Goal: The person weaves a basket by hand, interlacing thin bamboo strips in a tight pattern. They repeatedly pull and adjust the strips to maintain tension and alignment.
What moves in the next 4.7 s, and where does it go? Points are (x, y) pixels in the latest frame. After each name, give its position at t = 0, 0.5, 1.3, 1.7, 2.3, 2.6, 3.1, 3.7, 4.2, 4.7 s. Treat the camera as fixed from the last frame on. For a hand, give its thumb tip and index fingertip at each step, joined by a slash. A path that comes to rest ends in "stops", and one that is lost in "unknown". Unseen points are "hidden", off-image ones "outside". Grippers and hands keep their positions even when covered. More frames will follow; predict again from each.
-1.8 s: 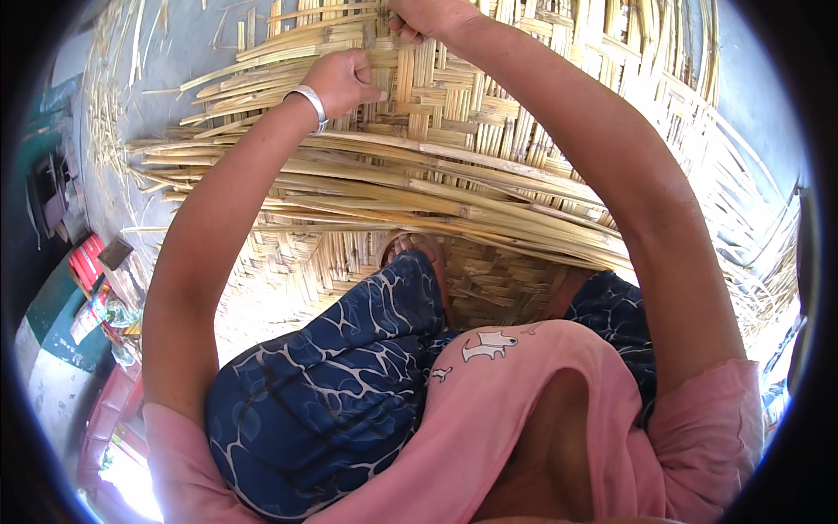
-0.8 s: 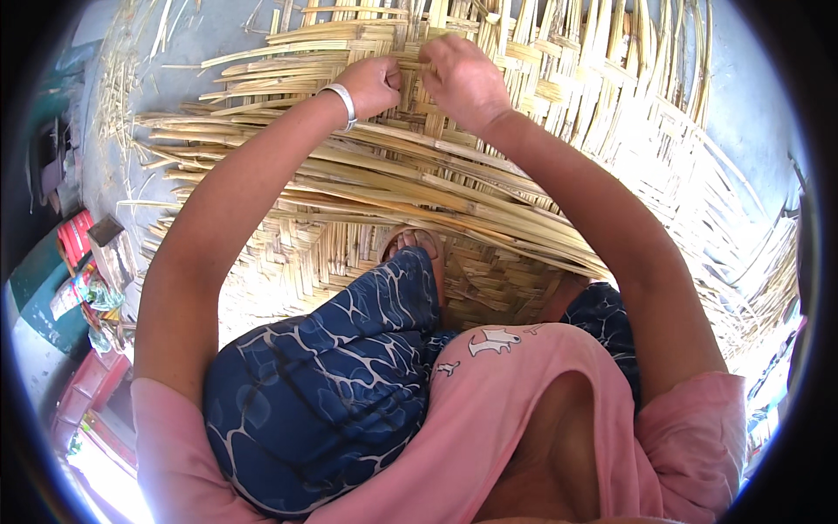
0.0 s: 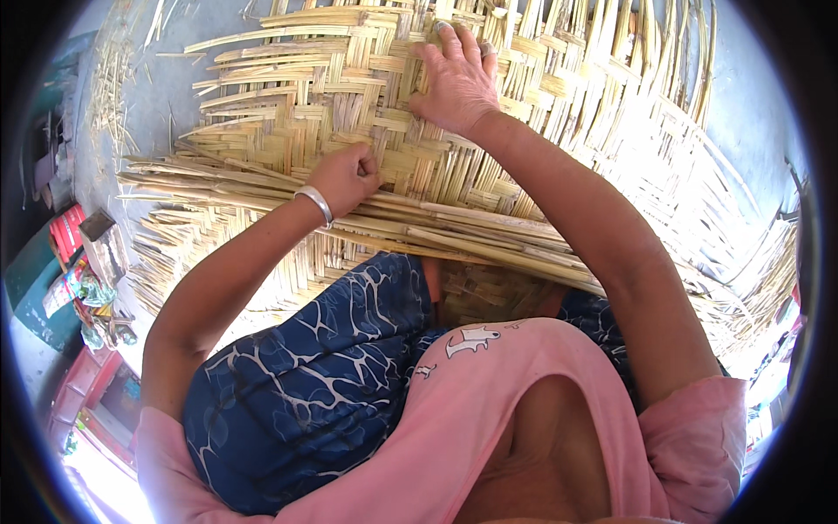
left hand: (377, 178)/(365, 176) (386, 144)/(367, 142) (387, 139)/(363, 136) (382, 128)/(366, 127) outside outside outside outside outside outside
right hand: (416, 96)/(418, 43) (412, 95)/(414, 43) (399, 135)/(396, 83) (389, 134)/(390, 79) (403, 143)/(407, 93) (398, 141)/(402, 95) (449, 90)/(440, 61) outside (431, 8)/(446, 8) (440, 7)/(455, 11)

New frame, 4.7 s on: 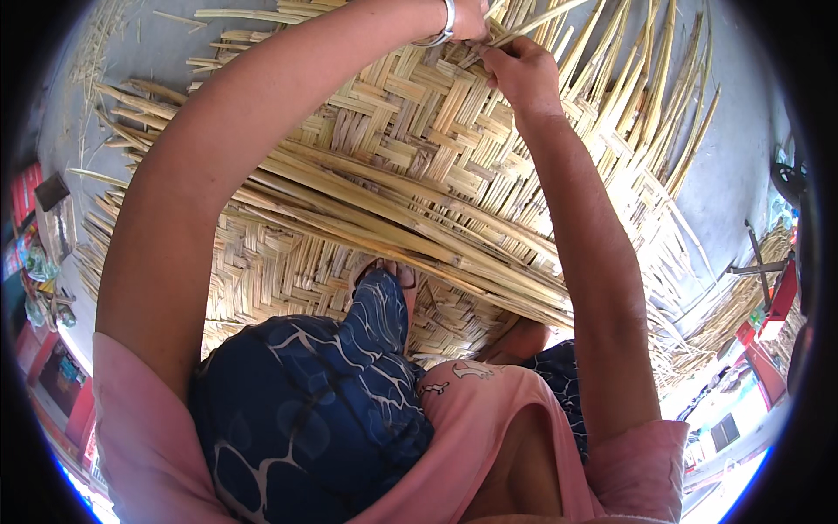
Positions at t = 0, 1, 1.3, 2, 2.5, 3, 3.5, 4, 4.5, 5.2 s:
thin pale bamboo strip: (534, 24) (537, 14) (501, 18) (480, 20) (473, 28) (476, 35) (492, 16) (492, 14) (492, 16) (482, 25)
left hand: (470, 33)/(467, 30) (466, 34)/(465, 33) (472, 23)/(460, 25) (449, 10)/(443, 7) (453, 9)/(447, 3) (463, 23)/(455, 12) (468, 20)/(457, 10) (464, 21)/(461, 8) (457, 17)/(445, 8) (455, 17)/(443, 9)
right hand: (477, 47)/(485, 53) (479, 51)/(484, 56) (472, 44)/(479, 49) (476, 30)/(475, 28) (474, 34)/(477, 31) (440, 119)/(453, 127) (429, 122)/(441, 120) stops

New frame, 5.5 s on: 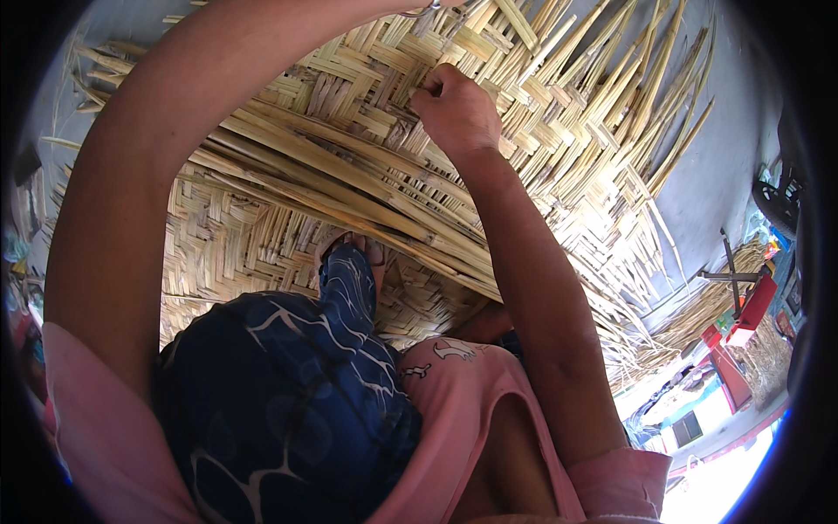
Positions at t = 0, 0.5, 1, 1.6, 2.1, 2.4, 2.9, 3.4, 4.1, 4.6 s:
thin pale bamboo strip: (474, 7) (495, 1) (485, 5) outside (480, 3) stops
left hand: outside (472, 3)/outside (463, 13)/(462, 9) (462, 11)/(452, 7) (451, 3)/outside (398, 84)/(386, 71) (395, 95)/(381, 83) (392, 92)/(376, 78) (390, 91)/(374, 78) (385, 89)/(374, 81)
right hand: (419, 99)/(431, 96) (414, 94)/(424, 92) (417, 104)/(427, 101) (415, 108)/(423, 102) (413, 107)/(422, 100) (412, 105)/(422, 98) (431, 132)/(439, 129) (428, 148)/(432, 142) (424, 147)/(430, 142) (421, 145)/(429, 141)

